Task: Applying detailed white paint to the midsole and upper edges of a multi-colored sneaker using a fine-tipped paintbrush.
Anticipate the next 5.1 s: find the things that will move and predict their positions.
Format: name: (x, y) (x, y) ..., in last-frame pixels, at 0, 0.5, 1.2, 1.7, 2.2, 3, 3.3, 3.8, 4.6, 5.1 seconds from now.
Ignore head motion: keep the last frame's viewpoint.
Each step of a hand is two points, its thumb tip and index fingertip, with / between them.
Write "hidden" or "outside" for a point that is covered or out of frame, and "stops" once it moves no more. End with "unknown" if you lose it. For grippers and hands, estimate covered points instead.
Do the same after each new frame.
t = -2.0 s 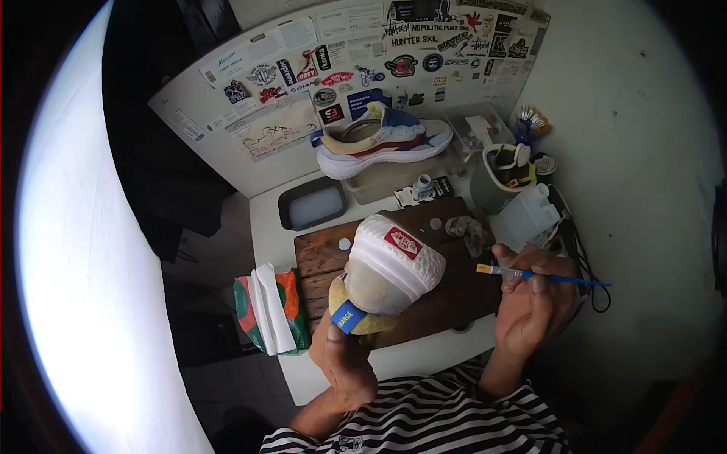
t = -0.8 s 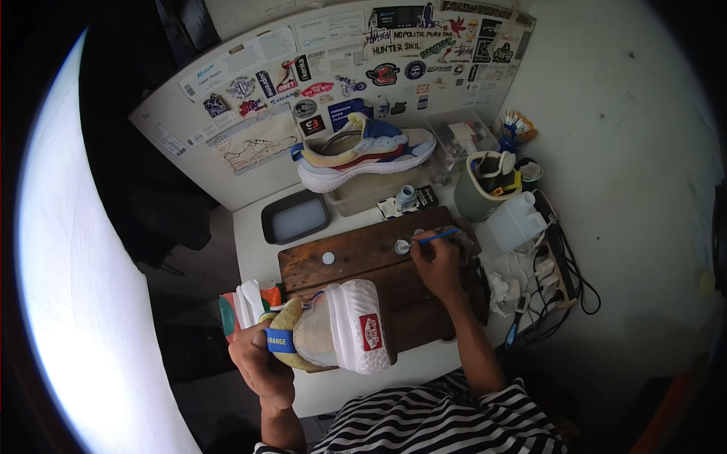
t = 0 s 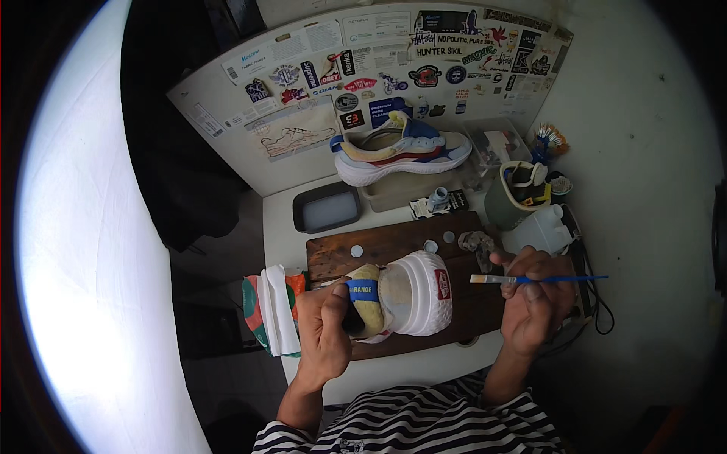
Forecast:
multi-colored sneaker: (398, 295) (402, 294) (400, 296) (400, 295) (400, 295) (403, 295) (402, 296) (402, 296) (404, 306) (408, 336)
blue paintbrush: (538, 279) (496, 320) (494, 319) (498, 315) (492, 320) (504, 321) (488, 327) (506, 319) (464, 234) (431, 241)
left hand: (332, 285)/(346, 318) (340, 286)/(363, 312) (338, 290)/(361, 314) (337, 292)/(362, 308) (339, 291)/(360, 316) (342, 289)/(363, 311) (341, 290)/(361, 314) (339, 291)/(360, 319) (380, 370)/(395, 349) (299, 323)/(345, 267)
right hand: (528, 283)/(533, 270) (459, 320)/(467, 308) (457, 325)/(467, 306) (459, 324)/(471, 305) (456, 325)/(464, 308) (467, 323)/(478, 310) (444, 330)/(459, 313) (476, 322)/(487, 308) (462, 232)/(427, 210) (434, 240)/(394, 236)

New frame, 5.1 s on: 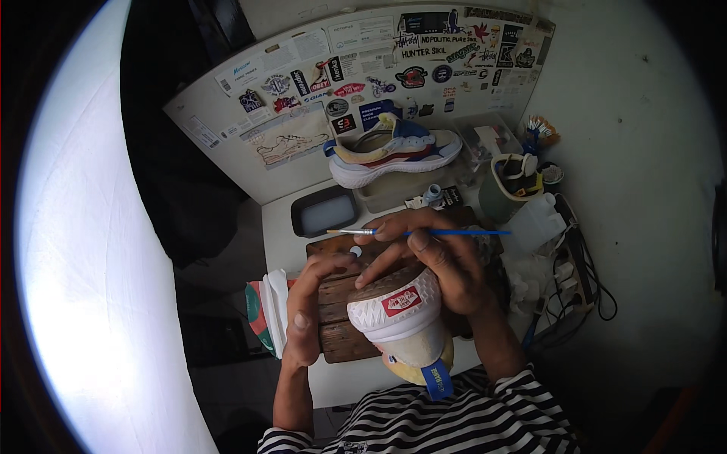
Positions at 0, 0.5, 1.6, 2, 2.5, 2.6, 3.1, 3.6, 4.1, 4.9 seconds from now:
multi-colored sneaker: (402, 327) (398, 353) (372, 323) (377, 325) stops
blue paintbrush: (418, 233) (409, 264) (451, 231) (467, 231) (511, 300) (509, 303) (505, 296) (504, 302) (493, 304) (490, 306)
left hand: (296, 321)/(339, 266) (317, 343)/(372, 270) (377, 371)/(313, 336) (365, 344)/(328, 333) (373, 344)/(328, 333) (374, 345)/(328, 332) (392, 360)/(339, 331) (391, 369)/(337, 327) (379, 344)/(332, 327) (378, 344)/(331, 328)
right hand: (420, 231)/(382, 231) (395, 280)/(358, 267) (437, 241)/(438, 235) (452, 238)/(451, 234) (496, 307)/(494, 298) (492, 309)/(489, 302) (484, 304)/(485, 298) (476, 314)/(476, 305) (459, 320)/(460, 310) (455, 322)/(456, 312)

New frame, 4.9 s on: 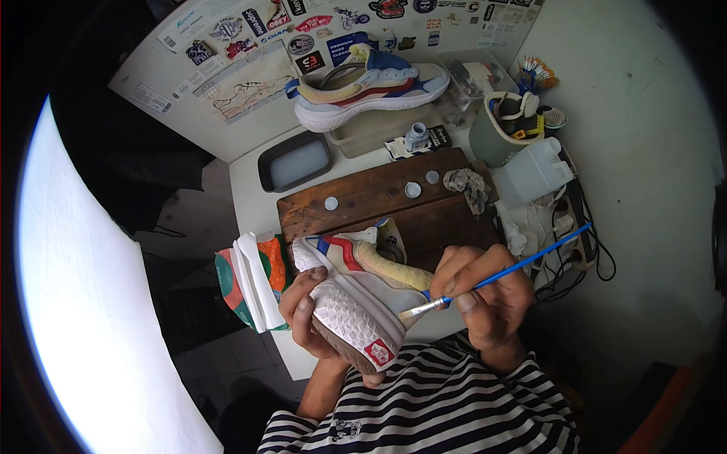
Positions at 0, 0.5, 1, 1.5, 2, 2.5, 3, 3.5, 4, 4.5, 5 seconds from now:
blue paintbrush: (498, 276) (495, 276) (494, 276) (497, 279) (498, 279) (501, 269) (505, 273) (496, 272) (495, 273) (511, 279) (516, 268)
left hand: (362, 316)/(305, 303) (355, 310)/(304, 303) (361, 314)/(306, 301) (361, 315)/(304, 301) (354, 310)/(306, 301) (355, 313)/(308, 302) (352, 306)/(306, 299) (369, 335)/(296, 299) (375, 343)/(300, 301) (360, 316)/(309, 305) (365, 319)/(311, 302)
right hand: (454, 295)/(456, 283) (450, 297)/(451, 285) (449, 295)/(451, 283) (452, 298)/(453, 287) (459, 294)/(459, 284) (460, 284)/(460, 274) (459, 290)/(461, 279) (453, 291)/(451, 280) (452, 292)/(451, 282) (467, 291)/(467, 282) (471, 282)/(473, 275)

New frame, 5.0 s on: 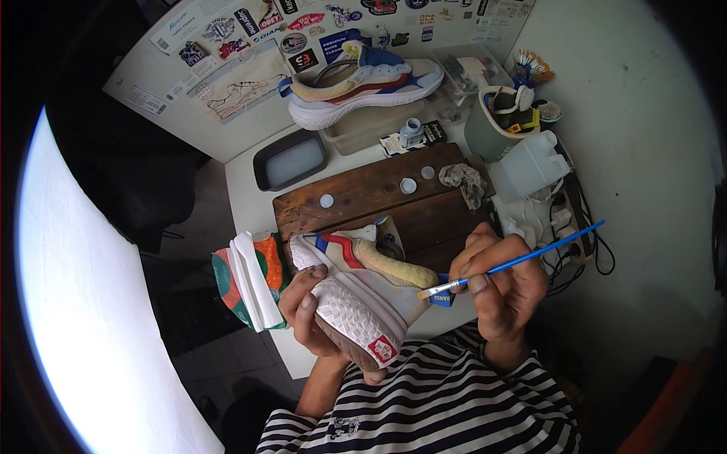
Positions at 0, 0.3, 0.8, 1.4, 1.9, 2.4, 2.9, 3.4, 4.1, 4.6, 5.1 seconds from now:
multi-colored sneaker: (361, 293) (360, 293) (361, 291) (361, 300) (358, 301) (366, 301) (367, 295) (360, 293) (362, 306) (356, 308) (359, 303)
blue paintbrush: (512, 262) (502, 272) (511, 293) (472, 173) (436, 171) (452, 169) (498, 189) (439, 156) (402, 135) (428, 129) (518, 227)
left hand: (361, 317)/(306, 300) (372, 332)/(308, 301) (378, 338)/(306, 294) (403, 368)/(301, 307) (396, 377)/(299, 314) (408, 385)/(295, 317) (409, 331)/(282, 318) (412, 357)/(290, 325) (385, 383)/(397, 279) (361, 373)/(395, 249) (359, 364)/(405, 238)
right hand: (467, 278)/(468, 270) (451, 289)/(453, 281) (453, 299)/(459, 294) (449, 181)/(446, 175) (420, 181)/(421, 176) (434, 177)/(432, 173) (501, 195)/(481, 171) (421, 172)/(398, 144) (395, 137)/(365, 129) (434, 128)/(407, 114) (487, 259)/(480, 244)

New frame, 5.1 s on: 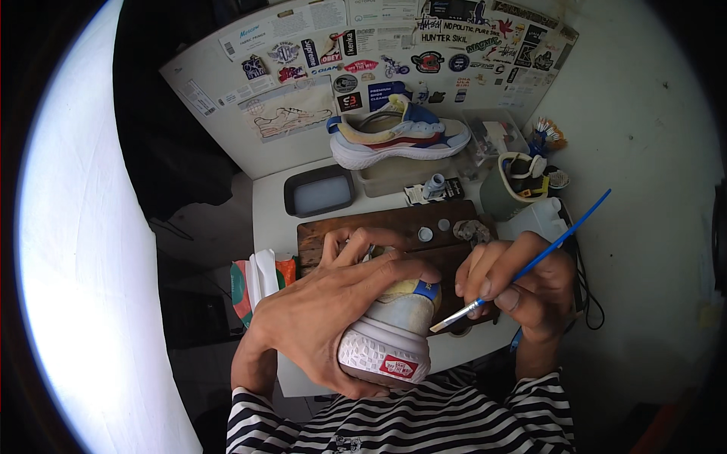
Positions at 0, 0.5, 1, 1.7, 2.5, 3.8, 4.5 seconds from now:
blue paintbrush: (525, 270) (513, 267) (504, 264) (502, 265) (509, 263) stops
left hand: (376, 378)/(435, 274) (376, 388)/(443, 280) (375, 390)/(442, 285) (380, 388)/(442, 285) (385, 384)/(450, 283) stops
right hand: (501, 291)/(497, 281) (476, 300)/(465, 295) (476, 292)/(465, 289) (471, 296)/(463, 292) (479, 295)/(463, 290) stops

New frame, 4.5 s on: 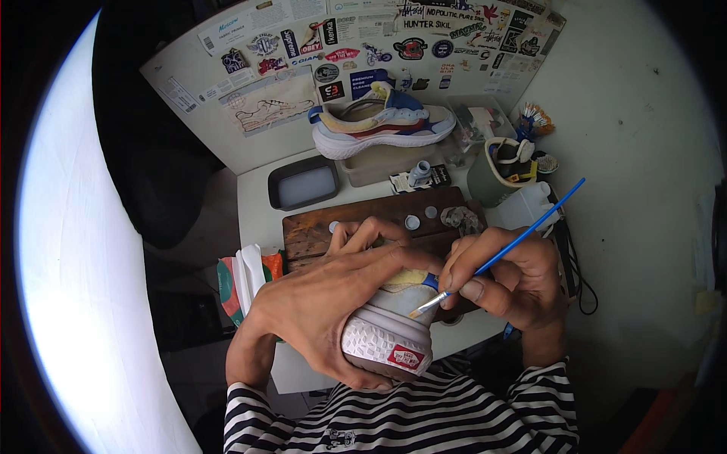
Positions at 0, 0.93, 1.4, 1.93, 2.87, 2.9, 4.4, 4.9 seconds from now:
multi-colored sneaker: (389, 314) (388, 316) (389, 315) (368, 307) (367, 312) (367, 313) (394, 323) (394, 325)
blue paintbrush: (501, 253) (505, 255) (503, 252) (500, 192) (433, 202) (434, 202) (506, 248) (506, 240)
left hand: (378, 375)/(440, 269) (378, 378)/(441, 273) (378, 378)/(437, 272) (364, 384)/(396, 262) (372, 392)/(383, 268) (371, 392)/(383, 268) (383, 382)/(436, 275) (384, 383)/(438, 278)
right hand: (469, 286)/(452, 280) (470, 290)/(461, 283) (472, 285)/(463, 279) (487, 207)/(478, 194) (421, 214)/(426, 211) (421, 214)/(426, 211) (460, 295)/(456, 280) (460, 287)/(459, 277)

